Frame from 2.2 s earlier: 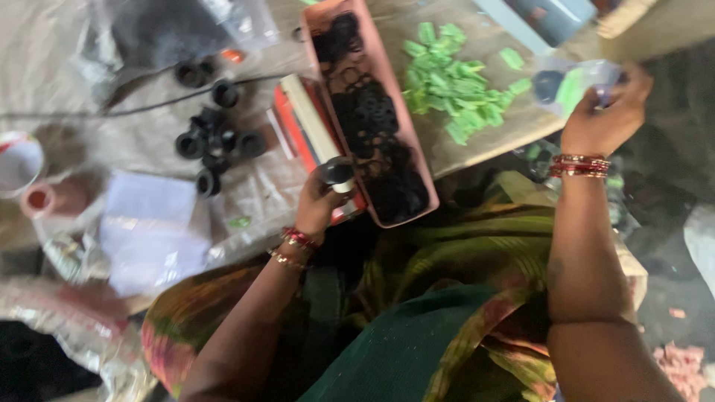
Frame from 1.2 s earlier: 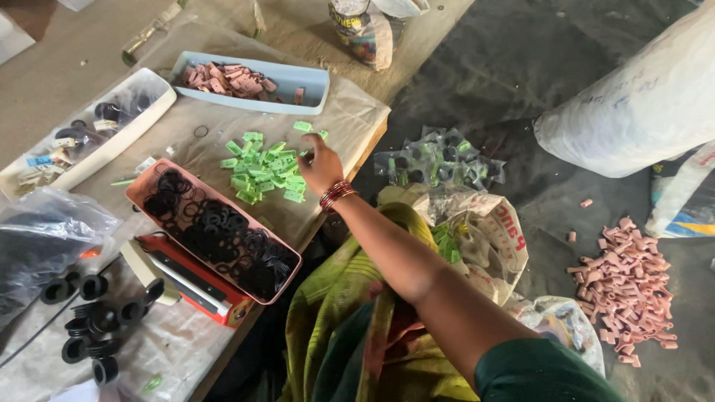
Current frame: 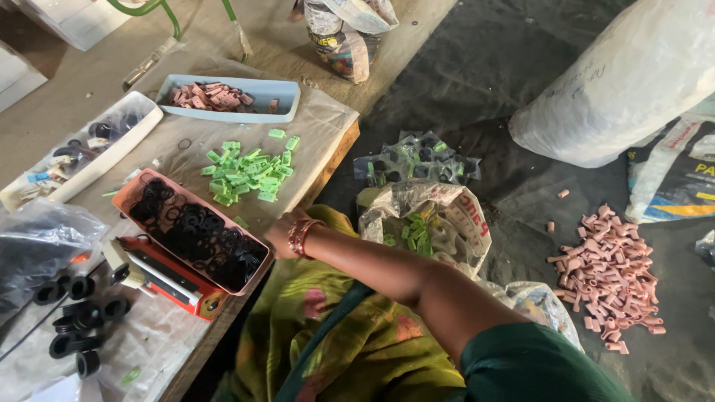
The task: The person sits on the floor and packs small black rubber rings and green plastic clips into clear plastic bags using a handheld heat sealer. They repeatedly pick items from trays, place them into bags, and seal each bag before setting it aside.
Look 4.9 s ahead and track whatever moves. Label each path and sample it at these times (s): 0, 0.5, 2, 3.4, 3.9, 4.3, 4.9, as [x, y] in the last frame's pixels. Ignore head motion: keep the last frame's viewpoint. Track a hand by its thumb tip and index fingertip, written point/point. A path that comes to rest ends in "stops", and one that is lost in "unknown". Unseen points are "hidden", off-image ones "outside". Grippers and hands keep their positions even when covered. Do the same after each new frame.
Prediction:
small clear plastic bag: hidden hidden hidden hidden hidden outside [77, 315]
left hand: [287, 341]/[282, 323] [290, 337]/[284, 319] [81, 343]/[38, 337] [133, 378]/[121, 383] [139, 381]/[123, 386] [145, 381]/[135, 382] [70, 336]/[58, 337]
right hand: [280, 257]/[284, 242] [275, 247]/[280, 234] [278, 291]/[277, 271] [254, 354]/[235, 352] [253, 353]/[236, 351] [253, 353]/[237, 349] [206, 348]/[183, 322]

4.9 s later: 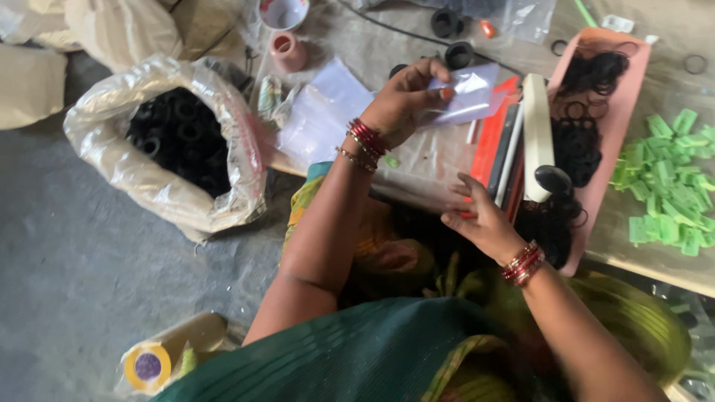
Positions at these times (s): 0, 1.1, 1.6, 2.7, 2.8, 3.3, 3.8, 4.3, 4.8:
small clear plastic bag: [467, 94] [434, 105] [473, 171] [470, 159] [472, 159] [480, 145] [421, 75] [411, 64] [426, 101]
black rubber grommet: [412, 100] [412, 100] [412, 100] [412, 100] [412, 100] [412, 100] [431, 113] [450, 127] [469, 141]
left hand: [443, 98]/[440, 88] [422, 109]/[428, 96] [475, 193]/[482, 164] [461, 148]/[467, 141] [466, 157]/[473, 145] [465, 155]/[463, 155] [406, 80]/[414, 76] [397, 73]/[409, 67] [440, 125]/[445, 125]
right hand: [445, 219]/[458, 176] [486, 167]/[489, 173] [479, 170]/[491, 177] [475, 172]/[483, 165] [471, 173]/[482, 160] [477, 174]/[487, 150] [450, 174]/[450, 169] [422, 149]/[416, 142] [486, 175]/[484, 159]

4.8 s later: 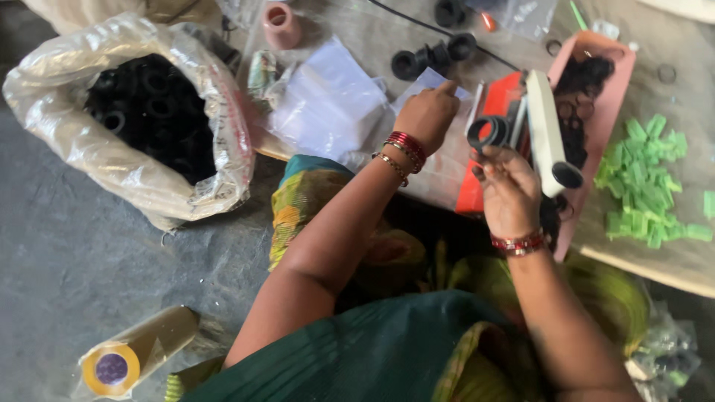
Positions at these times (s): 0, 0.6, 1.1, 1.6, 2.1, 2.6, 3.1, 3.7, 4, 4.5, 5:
small clear plastic bag: [430, 89] [433, 111] [456, 110] [456, 125] [474, 121] [469, 126] [470, 125] [468, 121] [470, 120] [475, 118] [476, 114]
black rubber grommet: [488, 133] [468, 141] [479, 147] [477, 145] [466, 140] [456, 136] [455, 134] [454, 131] [454, 129] hidden hidden
bunch of small black rubber rings: hidden hidden hidden hidden hidden hidden hidden hidden hidden [572, 171] [570, 124]
left hand: [442, 115]/[447, 115] [448, 140]/[471, 123] [465, 151]/[487, 134] [462, 146]/[482, 121] [465, 134]/[483, 102] [455, 133]/[470, 106] [452, 130]/[469, 103] [452, 129]/[469, 101] [452, 128]/[468, 101] [456, 127]/[475, 98] [457, 123]/[477, 92]
right hand: [490, 168]/[489, 152] [470, 161]/[461, 156] [473, 158]/[472, 144] [478, 156]/[477, 148] [538, 182]/[542, 178] [520, 221]/[526, 212] [506, 234]/[511, 229] [535, 181]/[534, 181] [520, 178]/[524, 168] [594, 166]/[585, 164] [565, 116]/[567, 122]

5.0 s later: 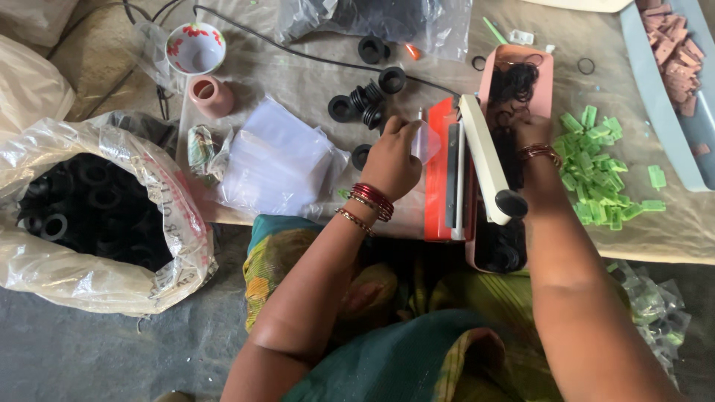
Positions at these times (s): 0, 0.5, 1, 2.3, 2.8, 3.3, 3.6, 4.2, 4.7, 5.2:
small clear plastic bag: [423, 142] [425, 142] [427, 145] [424, 194] [421, 185] [417, 161] [428, 157] stops
black rubber grommet: hidden hidden hidden hidden [412, 186] [413, 169] [421, 165] stops
bunch of small black rubber rings: [518, 118] [514, 109] [584, 204] [436, 198] hidden hidden hidden hidden hidden hidden
left hand: [407, 154]/[419, 121] [409, 154]/[422, 121] [412, 158]/[426, 126] [410, 200]/[430, 178] [406, 190]/[428, 162] [409, 168]/[423, 141] [415, 163]/[427, 135] stops
right hand: [511, 111]/[515, 117] [510, 104]/[521, 118] [595, 182]/[586, 179] [464, 195]/[441, 187] [455, 209]/[434, 201] outside [617, 200]/[617, 199] [562, 226]/[572, 209] [563, 220]/[577, 210] [565, 212]/[581, 205]

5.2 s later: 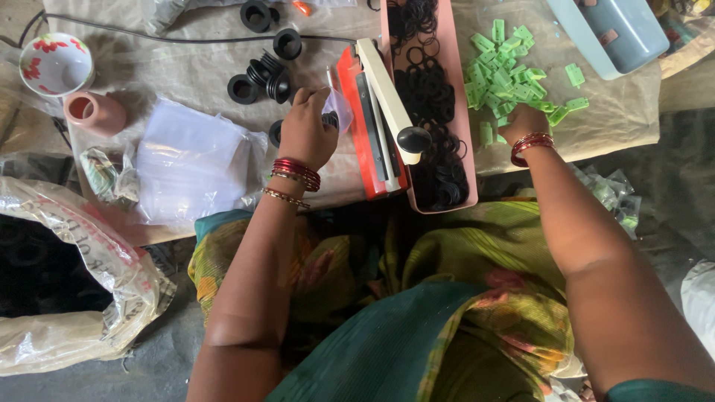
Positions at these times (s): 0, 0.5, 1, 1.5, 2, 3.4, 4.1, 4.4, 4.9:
small clear plastic bag: [335, 111] [336, 111] [337, 112] [337, 112] [340, 122] [326, 144] [308, 163] [318, 139] [307, 138]
black rubber grommet: [330, 119] [328, 119] [329, 120] [331, 119] [334, 128] hidden hidden hidden [281, 145]
bunch of green plastic clips: [508, 115] [505, 117] [499, 117] [520, 104] [438, 128] [324, 144] [305, 158] [308, 141] [301, 145]
left hand: [322, 123]/[326, 91] [322, 122]/[326, 90] [323, 123]/[329, 91] [326, 121]/[333, 90] [327, 130]/[336, 98] [324, 150]/[328, 118] [304, 119]/[297, 96] [279, 134]/[301, 121] [293, 148]/[301, 120]
right hand: [498, 131]/[511, 120] [502, 133]/[509, 116] [492, 139]/[502, 121] [511, 113]/[526, 98] [460, 154]/[469, 123] [337, 159]/[325, 154] [326, 167]/[319, 152] [343, 163]/[337, 143] [330, 186]/[321, 156]

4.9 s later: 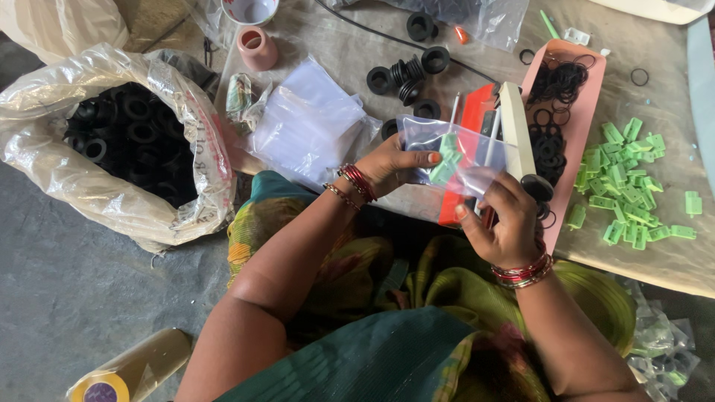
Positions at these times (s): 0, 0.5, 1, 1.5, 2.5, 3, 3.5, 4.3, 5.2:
small clear plastic bag: [452, 155] [451, 156] [445, 155] [439, 157] [421, 160] [422, 163] [431, 172] [462, 181] [468, 177]
black rubber grommet: [420, 151] [419, 149] [416, 144] [409, 144] [399, 150] [397, 153] [407, 175] [439, 179] [442, 173]
bunch of green plastic clips: [445, 159] [443, 159] [439, 155] [432, 158] [420, 168] [414, 170] [425, 180] [463, 181] [462, 177]
left hand: [435, 158]/[444, 138] [435, 159]/[442, 140] [434, 158]/[442, 138] [430, 166]/[437, 142] [417, 170]/[420, 147] [412, 173]/[418, 150] [425, 164]/[425, 162] [426, 144]/[432, 158] [462, 166]/[438, 160]
right hand: [458, 203]/[465, 175] [449, 192]/[473, 167] [439, 199]/[453, 162] [435, 200]/[446, 158] [436, 199]/[440, 184] [437, 192]/[450, 152] [457, 196]/[457, 167] [497, 189]/[498, 190] [553, 132]/[551, 128]

